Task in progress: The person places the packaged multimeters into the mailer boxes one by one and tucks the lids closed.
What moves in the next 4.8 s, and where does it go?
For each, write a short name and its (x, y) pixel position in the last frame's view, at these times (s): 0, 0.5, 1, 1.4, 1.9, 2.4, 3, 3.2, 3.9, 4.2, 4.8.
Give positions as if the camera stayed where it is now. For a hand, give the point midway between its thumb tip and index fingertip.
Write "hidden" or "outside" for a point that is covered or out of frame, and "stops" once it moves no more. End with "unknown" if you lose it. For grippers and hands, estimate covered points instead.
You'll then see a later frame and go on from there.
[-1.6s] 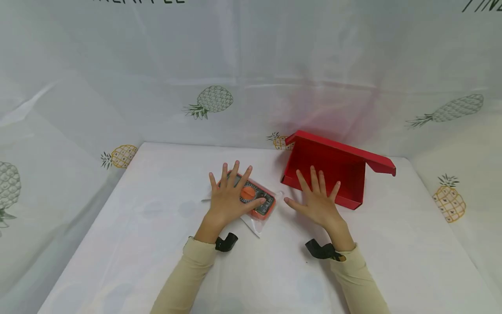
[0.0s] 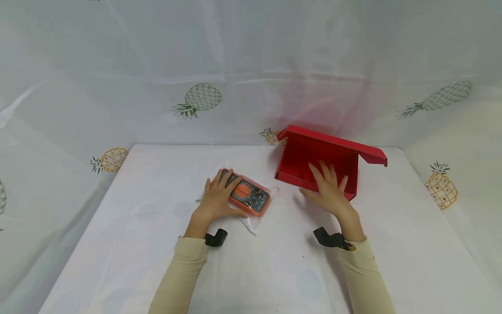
right hand: (310, 179) (329, 176) (339, 174) (357, 171) (364, 172) stops

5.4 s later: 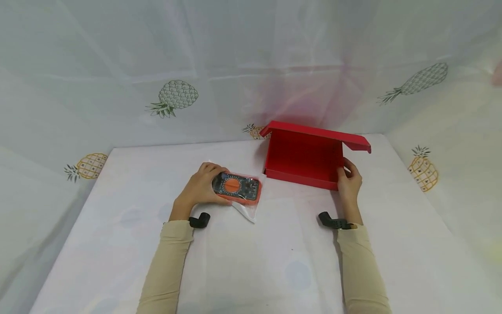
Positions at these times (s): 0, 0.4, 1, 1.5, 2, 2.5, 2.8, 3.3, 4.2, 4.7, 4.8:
bagged orange multimeter: (236, 187) (238, 186) (248, 186) (264, 185) (272, 184) (277, 181) (284, 182) (294, 180) (303, 175) (306, 169) (307, 169)
left hand: (230, 188) (232, 187) (242, 187) (258, 185) (267, 184) (272, 181) (279, 182) (289, 179) (298, 174) (300, 169) (301, 167)

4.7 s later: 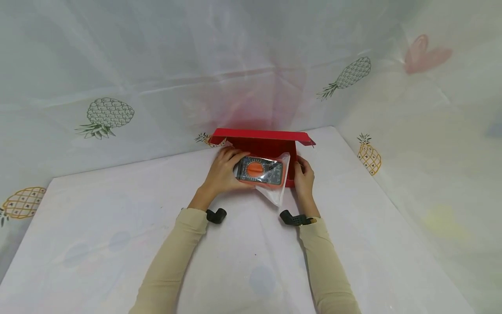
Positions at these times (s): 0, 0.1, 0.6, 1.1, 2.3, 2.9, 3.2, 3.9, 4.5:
bagged orange multimeter: (259, 171) (260, 170) (262, 166) (262, 161) (262, 157) (263, 152) (264, 152) (265, 157) (266, 157)
left hand: (252, 171) (253, 170) (256, 166) (257, 162) (257, 158) (259, 153) (260, 153) (261, 157) (262, 158)

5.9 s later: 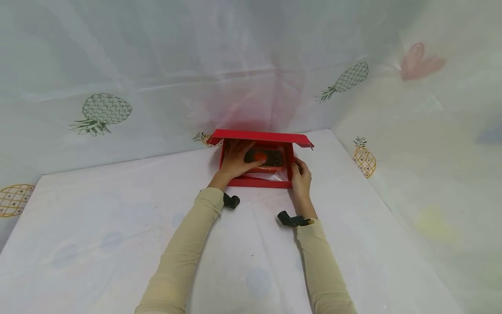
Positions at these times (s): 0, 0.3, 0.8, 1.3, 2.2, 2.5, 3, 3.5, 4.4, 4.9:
left hand: (260, 151) (258, 146) (256, 146) (258, 151) (256, 158) (255, 159) (253, 163) (248, 165) (230, 169) (218, 167)
right hand: (296, 160) (297, 161) (297, 161) (297, 158) (286, 159) (286, 161) unknown

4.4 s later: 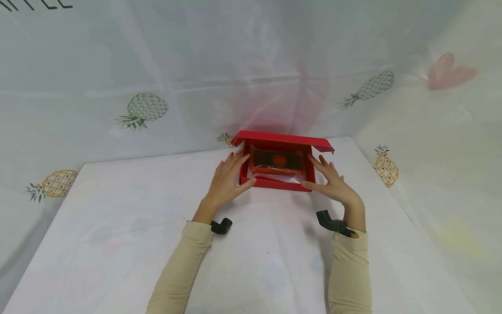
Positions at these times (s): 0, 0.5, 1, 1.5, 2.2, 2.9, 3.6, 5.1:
left hand: (253, 168) (242, 165) (234, 156) (230, 146) (235, 134) (239, 134) (237, 129) (242, 120)
right hand: (310, 170) (313, 169) (317, 168) (327, 167) (346, 147) (337, 147) (333, 142) (332, 140)

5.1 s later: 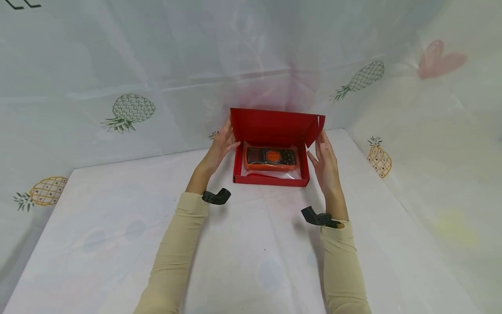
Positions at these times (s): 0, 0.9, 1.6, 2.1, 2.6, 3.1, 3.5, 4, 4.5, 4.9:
left hand: (231, 118) (239, 122) (238, 123) (236, 127) (233, 130) (230, 124) (231, 126) (231, 132) (232, 137) (232, 138)
right hand: (323, 134) (314, 134) (313, 135) (312, 138) (324, 135) (326, 134) (323, 136) (321, 139) stops

